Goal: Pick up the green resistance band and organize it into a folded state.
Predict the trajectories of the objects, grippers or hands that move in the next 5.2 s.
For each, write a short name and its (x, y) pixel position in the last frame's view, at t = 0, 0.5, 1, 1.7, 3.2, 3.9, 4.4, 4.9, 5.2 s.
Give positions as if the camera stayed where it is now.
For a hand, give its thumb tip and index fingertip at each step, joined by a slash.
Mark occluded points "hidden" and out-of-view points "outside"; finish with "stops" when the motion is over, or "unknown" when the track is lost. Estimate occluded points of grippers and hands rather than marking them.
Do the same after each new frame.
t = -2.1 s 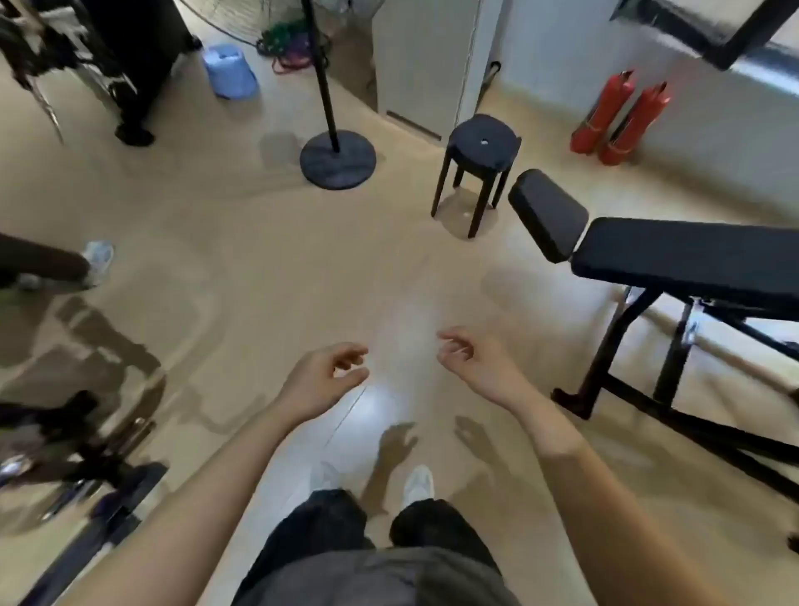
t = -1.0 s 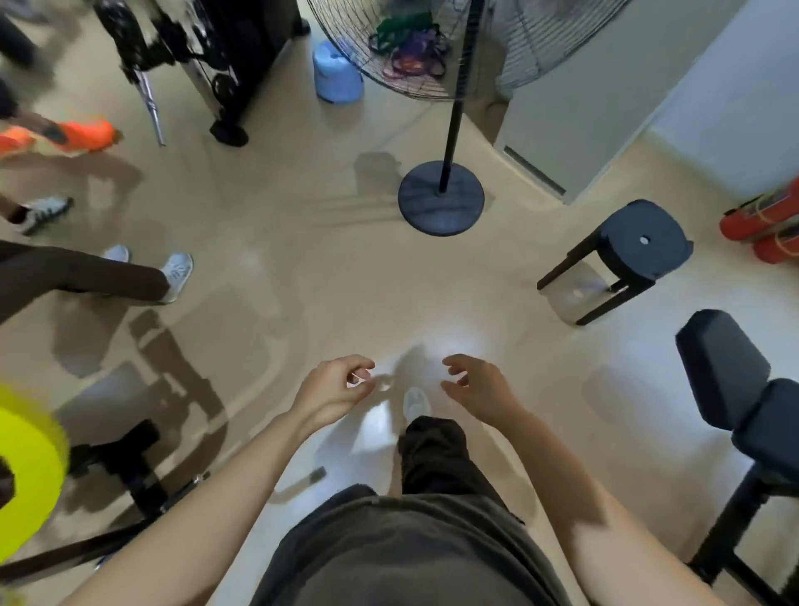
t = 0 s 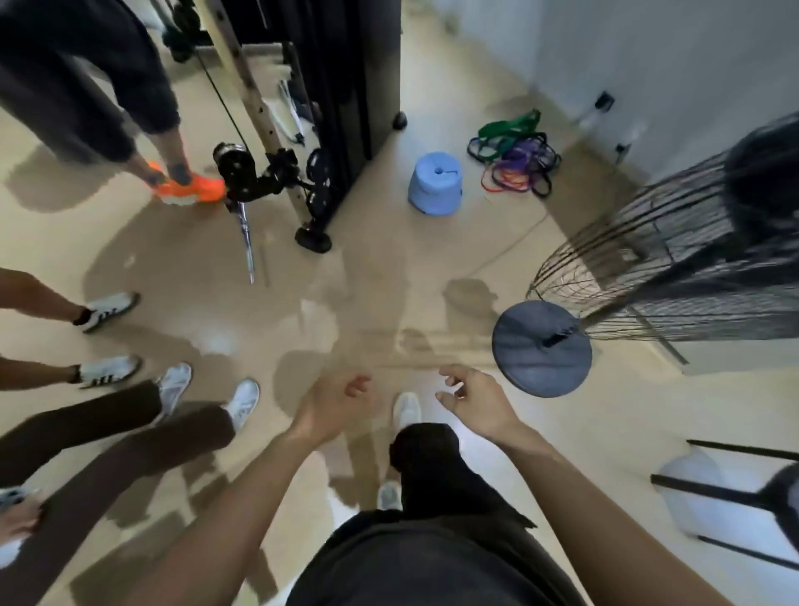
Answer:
green resistance band: (504, 130) (504, 130) (504, 130) (504, 130) (508, 130) (511, 104) (522, 63) (540, 51) (528, 58)
left hand: (361, 401)/(369, 387) (355, 223)/(359, 219) (415, 96)/(420, 100) outside (518, 141)/(510, 135) (533, 87)/(532, 90) (562, 25)/(561, 27) outside (550, 10)/(549, 9)
right hand: (441, 396)/(442, 376) (407, 236)/(413, 230) (449, 125)/(456, 127) (524, 24)/(530, 30) (524, 152)/(528, 154) (535, 111)/(545, 109) (545, 62)/(556, 55) (551, 58)/(551, 58) (545, 65)/(541, 71)

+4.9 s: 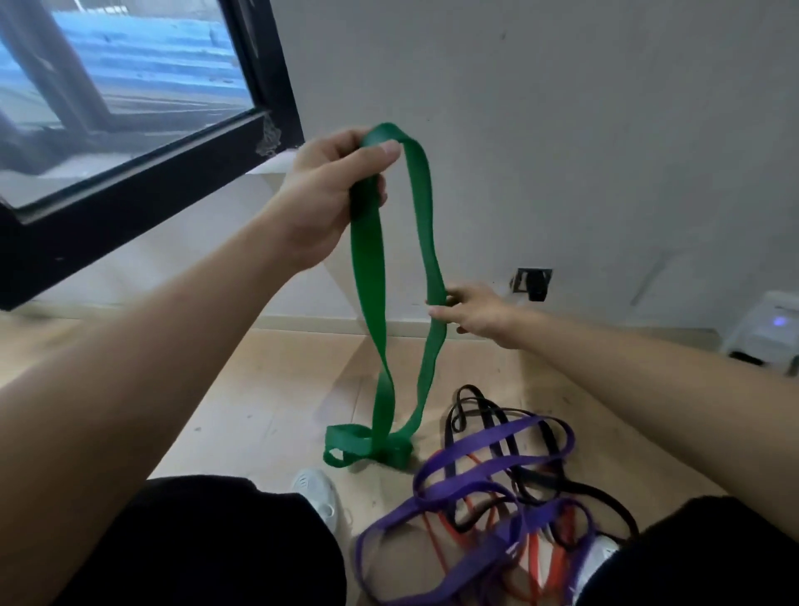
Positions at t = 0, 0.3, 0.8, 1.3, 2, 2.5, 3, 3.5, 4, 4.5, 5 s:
green resistance band: (390, 312) (357, 332) (410, 395) (446, 360) (425, 345) (406, 361) (405, 380) (399, 324) (404, 313) (416, 343) (419, 315)
left hand: (395, 158)/(395, 156) (340, 221)/(335, 220) (370, 317)/(370, 304) (487, 319)/(478, 292) (478, 317)/(456, 295) (449, 301)/(442, 286) (451, 323)/(449, 300) (419, 329)/(404, 321) (428, 274)/(427, 260) (443, 301)/(444, 274) (437, 320)/(429, 304)
right hand: (430, 309)/(426, 306) (422, 327)/(419, 340) (447, 280)/(449, 267) (496, 225)/(498, 212) (527, 220)/(520, 209) (512, 320)/(502, 300) (446, 333)/(455, 322) (509, 228)/(503, 229) (512, 330)/(511, 313) (449, 300)/(442, 289) (501, 233)/(493, 216)

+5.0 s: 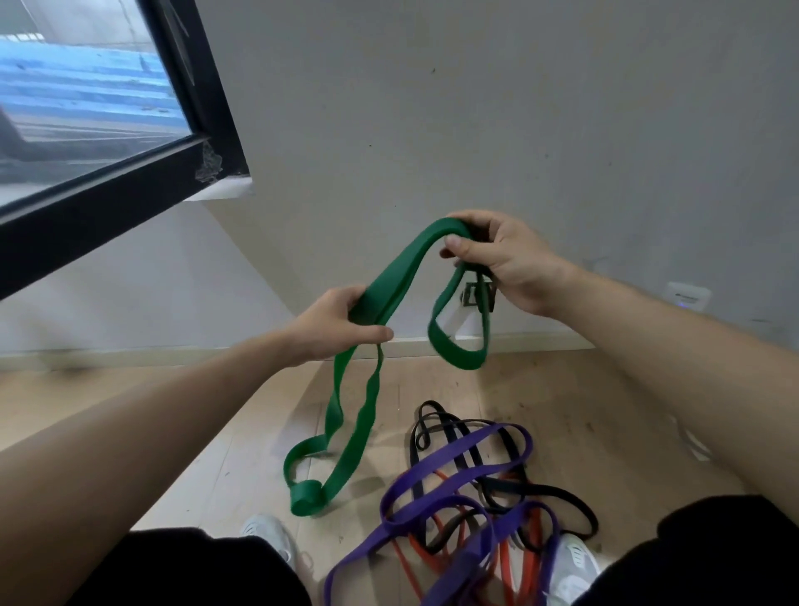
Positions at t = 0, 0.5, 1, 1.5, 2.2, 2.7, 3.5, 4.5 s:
green resistance band: (375, 331) (371, 330) (396, 352) (416, 318) (414, 339) (410, 348) (413, 335) (415, 324)
left hand: (393, 334)/(384, 319) (390, 286)/(391, 265) (408, 299)/(403, 270) (421, 314)/(415, 295) (414, 286)/(414, 255) (397, 330)/(396, 311) (419, 291)/(417, 256) (389, 329)/(374, 301)
right hand: (446, 246)/(437, 230) (447, 327)/(437, 304) (419, 285)/(409, 269) (446, 238)/(439, 215) (419, 316)/(411, 290) (434, 270)/(424, 258) (432, 328)/(423, 305) (450, 309)/(453, 292)

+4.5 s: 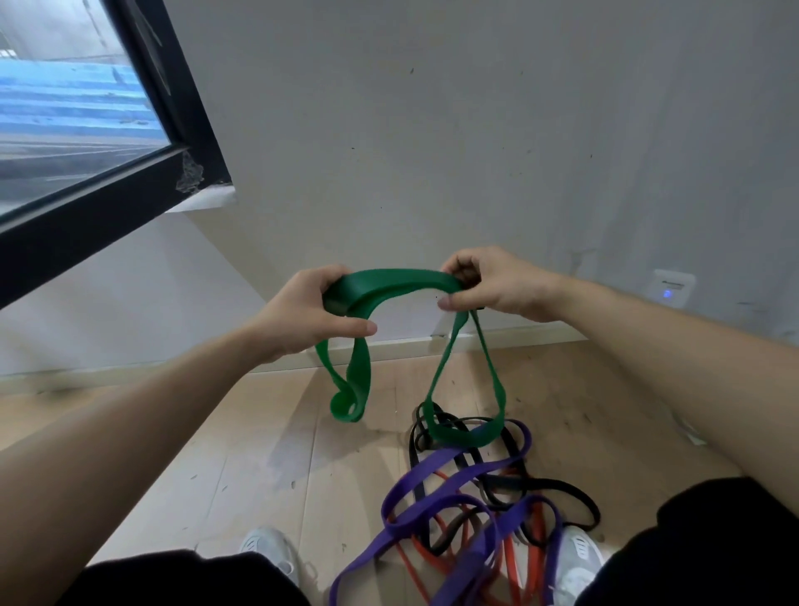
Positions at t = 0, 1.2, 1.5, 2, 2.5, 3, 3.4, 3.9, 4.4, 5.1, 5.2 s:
green resistance band: (406, 325) (422, 350) (419, 328) (406, 324) (408, 328) (405, 386) (405, 363) (427, 365) (432, 367) (426, 343) (423, 345)
left hand: (379, 331)/(363, 304) (383, 355)/(393, 356) (344, 314)/(353, 330) (365, 334)/(362, 317) (352, 309)/(368, 298) (381, 309)/(381, 291) (367, 329)/(375, 332) (394, 394)/(395, 385) (385, 358)/(397, 351) (339, 309)/(350, 306) (334, 337)/(349, 308)
right hand: (440, 307)/(442, 291) (439, 290)/(427, 275) (444, 283)/(441, 278) (448, 282)/(447, 281) (452, 286)/(442, 282) (378, 318)/(370, 300) (403, 298)/(392, 289) (425, 277)/(412, 261) (438, 294)/(419, 276) (445, 316)/(434, 304) (445, 312)/(434, 302)

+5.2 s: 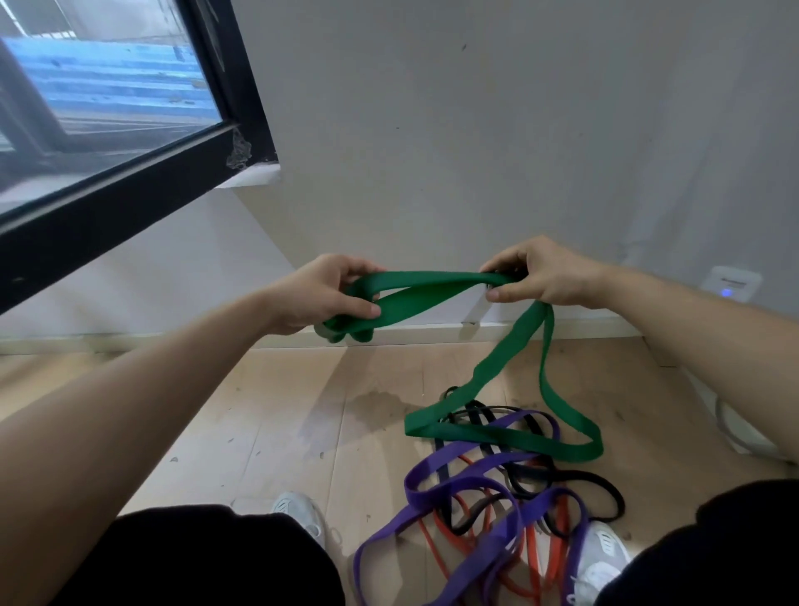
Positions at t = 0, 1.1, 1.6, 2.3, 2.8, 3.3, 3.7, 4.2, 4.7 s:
green resistance band: (462, 327) (490, 321) (493, 313) (494, 321) (492, 327) (496, 318) (487, 318) stops
left hand: (375, 314)/(390, 287) (383, 324)/(385, 306) (352, 306)/(361, 308) (359, 276)/(360, 279) (363, 276)/(377, 286) (375, 285)/(369, 302) (341, 290)/(353, 305) (347, 279)/(366, 278) (336, 297)/(346, 292)
right hand: (486, 295)/(475, 285) (506, 259)/(504, 244) (511, 262)/(512, 254) (519, 272)/(521, 264) (498, 285)/(500, 269) (504, 272)/(510, 267) (501, 260)/(503, 248) (502, 267)/(507, 261) (498, 258)/(497, 247)

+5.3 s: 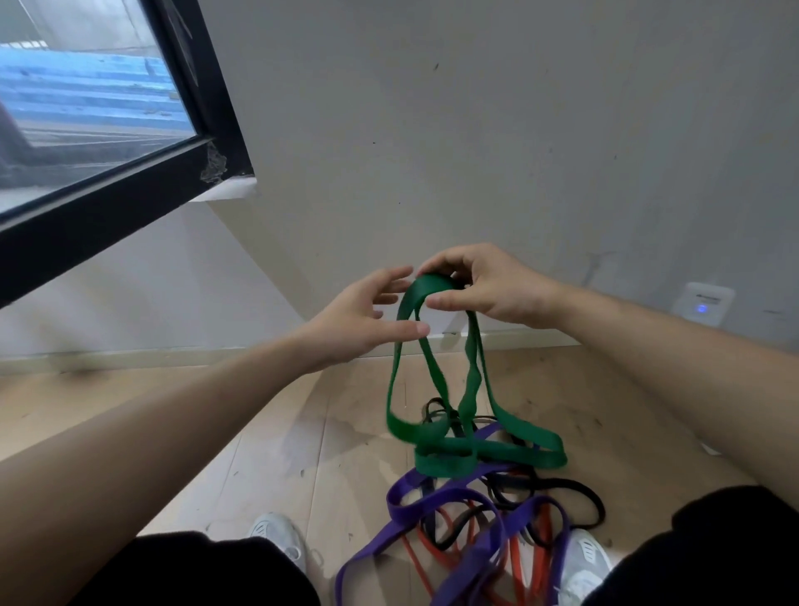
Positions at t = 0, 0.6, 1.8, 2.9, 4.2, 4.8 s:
green resistance band: (449, 375) (432, 341) (412, 380) (414, 355) (419, 351) (409, 321)
left hand: (430, 329)/(413, 275) (390, 251)/(394, 244) (411, 294)/(407, 282) (387, 257)/(387, 235) (419, 351)/(411, 325) (366, 264)/(363, 258)
right hand: (428, 299)/(419, 276) (425, 353)/(430, 342) (419, 335)/(409, 311) (384, 349)/(383, 321) (410, 334)/(406, 294) (408, 358)/(424, 343)

